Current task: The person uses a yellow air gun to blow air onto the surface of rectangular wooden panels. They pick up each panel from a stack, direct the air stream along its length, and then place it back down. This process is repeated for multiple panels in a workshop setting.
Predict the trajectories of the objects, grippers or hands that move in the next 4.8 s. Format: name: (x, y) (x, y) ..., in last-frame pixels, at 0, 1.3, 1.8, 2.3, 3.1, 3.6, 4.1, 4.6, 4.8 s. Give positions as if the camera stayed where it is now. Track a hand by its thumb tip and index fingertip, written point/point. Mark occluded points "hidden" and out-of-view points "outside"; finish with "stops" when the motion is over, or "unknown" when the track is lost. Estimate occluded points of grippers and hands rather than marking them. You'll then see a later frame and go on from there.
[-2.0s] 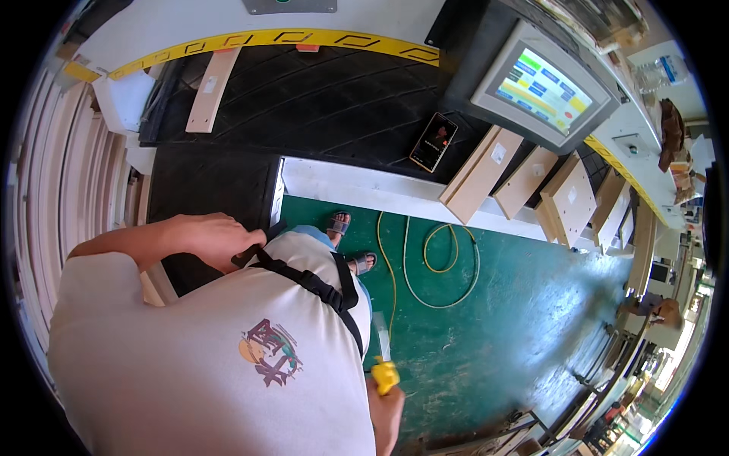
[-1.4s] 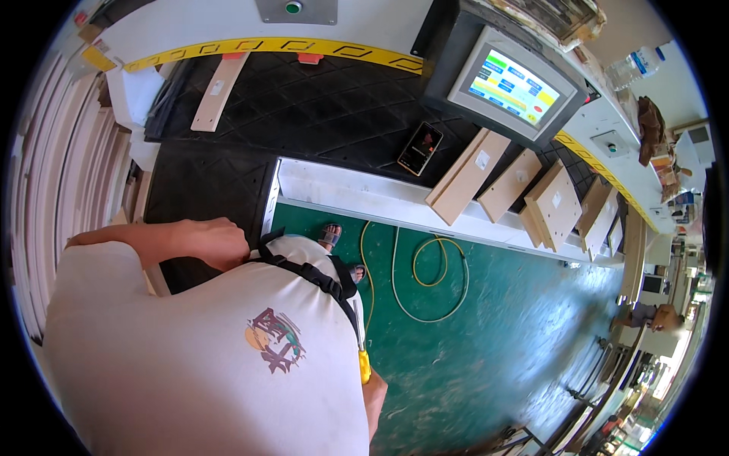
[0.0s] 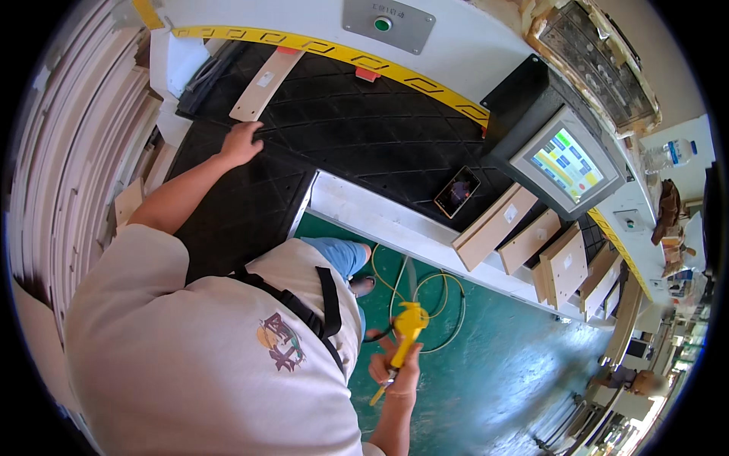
yellow air gun: (409, 325) (376, 368) (374, 379) (380, 383) (387, 380) (386, 378) (381, 374) (389, 377) (379, 370)
left hand: (260, 143)/(258, 124) (447, 194)/(441, 183) (451, 182)/(444, 182) (448, 190)/(442, 185) (447, 195)/(442, 186) (447, 195)/(442, 187) (446, 194)/(442, 186) (450, 189)/(447, 184) (415, 162)/(411, 174)
right hand: (428, 342)/(392, 322) (381, 387)/(354, 363) (383, 397)/(353, 374) (383, 398)/(359, 386) (386, 395)/(363, 383) (388, 393)/(354, 378) (381, 389)/(352, 374) (390, 392)/(364, 377) (379, 383)/(351, 375)

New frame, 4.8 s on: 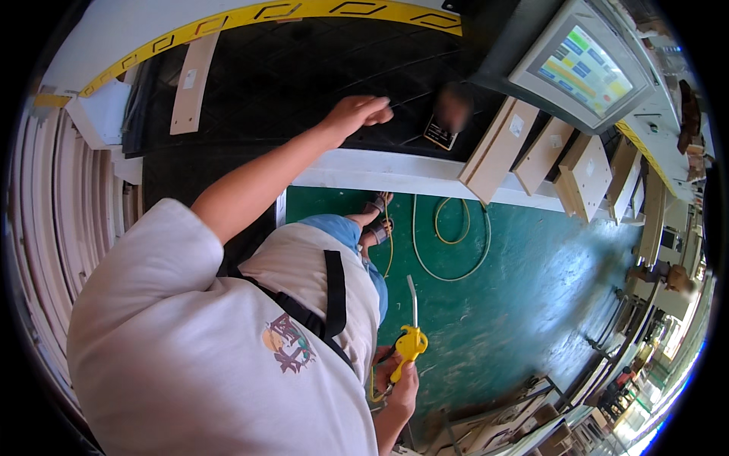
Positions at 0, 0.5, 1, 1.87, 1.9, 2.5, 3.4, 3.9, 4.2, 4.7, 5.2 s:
yellow air gun: (410, 344) (407, 267) (361, 210) (338, 216) (345, 211) (333, 223) (364, 207) (349, 209) (347, 207) (342, 201) (326, 167)
narrow drilled wooden panel: (191, 83) (198, 75) (207, 76) (263, 126) (264, 125) (261, 121) (256, 115) (196, 104) (195, 87) (197, 68) (198, 70)
left hand: (389, 101)/(389, 115) (217, 89)/(201, 76) (215, 85)/(199, 67) (283, 150)/(309, 108) (282, 151)/(309, 110) (307, 171)/(329, 121) (287, 177)/(315, 134) (207, 169)/(184, 157) (206, 137)/(180, 132) (205, 109)/(183, 104) (206, 109)/(183, 102)
right hand: (413, 361)/(384, 354) (399, 297)/(377, 283) (367, 236)/(339, 223) (338, 244)/(354, 227) (338, 245)/(355, 228) (336, 249)/(353, 232) (354, 244)/(359, 228) (343, 240)/(333, 226) (344, 243)/(336, 220) (337, 233)/(332, 218) (313, 216)/(312, 188)

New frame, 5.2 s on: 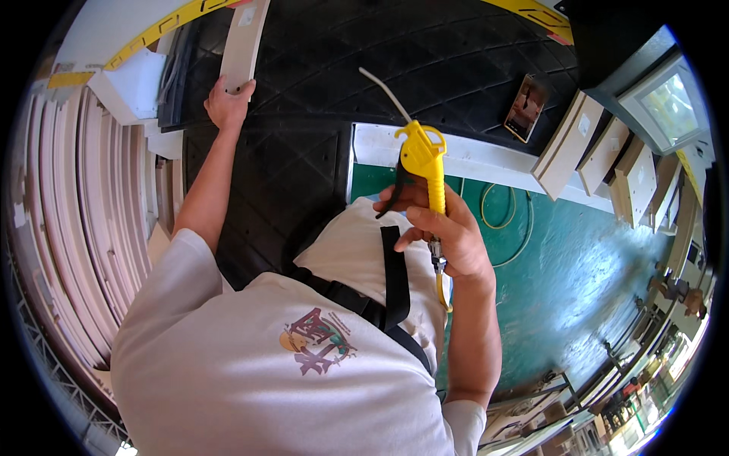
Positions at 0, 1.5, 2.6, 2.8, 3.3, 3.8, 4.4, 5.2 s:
yellow air gun: (423, 154) (404, 54) (344, 201) (365, 207) (482, 249) (504, 294) (455, 355) (474, 391)
left hand: (252, 82)/(224, 77) (252, 84)/(227, 79) (246, 95)/(213, 96) (246, 93)/(216, 96) (310, 84)/(295, 75) (465, 95)/(458, 100) (507, 96)/(497, 93) (512, 101)/(503, 96)
right hand: (411, 210)/(401, 175) (361, 146)/(360, 78) (342, 234)/(348, 233) (360, 248)/(357, 239) (490, 276)/(457, 253) (497, 316)/(478, 313) (457, 368)/(446, 367) (478, 397)/(466, 389)

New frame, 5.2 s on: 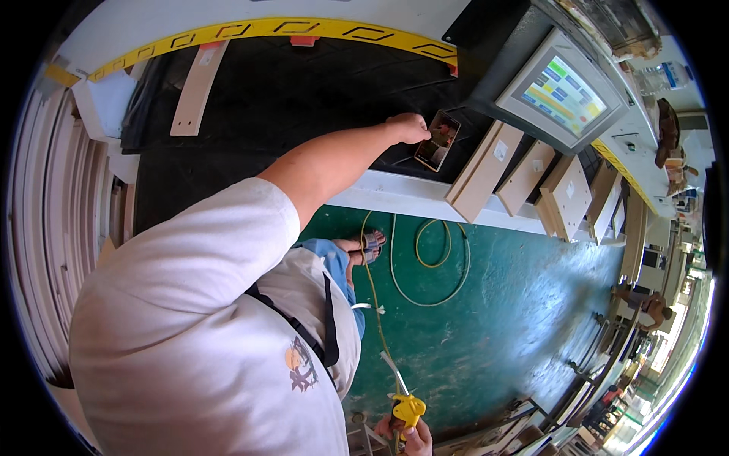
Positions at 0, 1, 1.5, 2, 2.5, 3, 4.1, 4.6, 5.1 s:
yellow air gun: (408, 410) (407, 416) (410, 426) (403, 417) (412, 398) (380, 344) (386, 162) (379, 176) (375, 192)
narrow drilled wooden panel: (197, 88) (197, 88) (197, 88) (197, 88) (197, 88) (201, 85) (286, 147) (284, 147) (296, 144)
left hand: (429, 138)/(422, 135) (428, 138)/(420, 134) (428, 139)/(421, 135) (424, 149)/(419, 132) (430, 129)/(421, 131) (213, 103)/(189, 90) (243, 207)/(234, 167) (246, 207)/(234, 166) (248, 200)/(239, 158)
right hand: (412, 415)/(400, 410) (398, 440)/(396, 430) (398, 445)/(396, 426) (392, 434)/(389, 419) (403, 416)/(395, 400) (382, 364)/(372, 350) (386, 182)/(398, 180) (372, 197)/(385, 195) (356, 221)/(367, 213)

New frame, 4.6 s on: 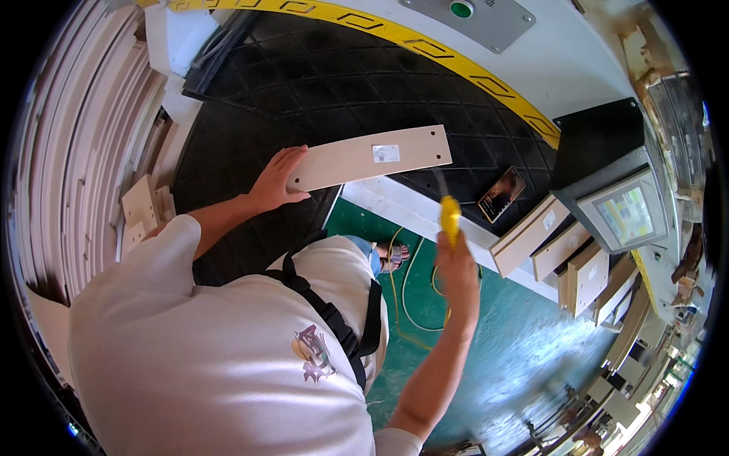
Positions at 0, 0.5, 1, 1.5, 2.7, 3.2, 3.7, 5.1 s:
yellow air gun: (450, 217) (442, 231) (406, 332) (459, 405) (532, 274) (532, 285) (523, 306) (456, 304)
narrow drilled wooden panel: (370, 156) (377, 155) (392, 165) (511, 217) (541, 227) (548, 230) (524, 216) (530, 226)
left hand: (304, 195)/(306, 152) (307, 188)/(313, 145) (356, 186)/(371, 145) (487, 229)/(490, 190) (523, 241)/(534, 213) (538, 247)/(543, 218) (532, 225)/(535, 205) (170, 255)/(142, 250)
right hand: (440, 236)/(447, 234) (420, 253)/(427, 246) (418, 346)/(407, 339) (440, 405)/(438, 396) (523, 273)/(520, 271) (523, 285)/(521, 284) (512, 306)/(512, 297) (453, 337)/(447, 322)

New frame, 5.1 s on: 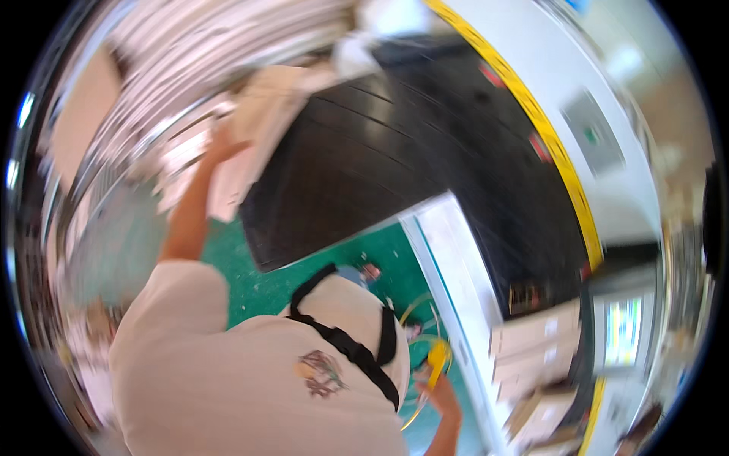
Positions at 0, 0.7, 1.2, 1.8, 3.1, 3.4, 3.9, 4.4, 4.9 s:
yellow air gun: (437, 359) (431, 276) (475, 243) (394, 242) (414, 266) (360, 261) (465, 247) (441, 264) (383, 268)
narrow drilled wooden panel: (253, 137) (405, 188) (413, 193) (409, 195) (411, 194) (412, 186) (408, 181) stops
left hand: (254, 140)/(234, 115) (402, 205)/(420, 171) (382, 213)/(399, 177) (340, 212)/(347, 170) (341, 211)/(354, 175) (345, 178)/(354, 192) (344, 163)/(352, 188) stops
right hand: (414, 385)/(418, 370) (431, 296)/(409, 303) (468, 256)/(470, 251) (390, 256)/(388, 254) (432, 278)/(434, 273) (371, 281)/(375, 263) (463, 259)/(464, 259) (433, 280)/(426, 285) (406, 278)/(397, 291)

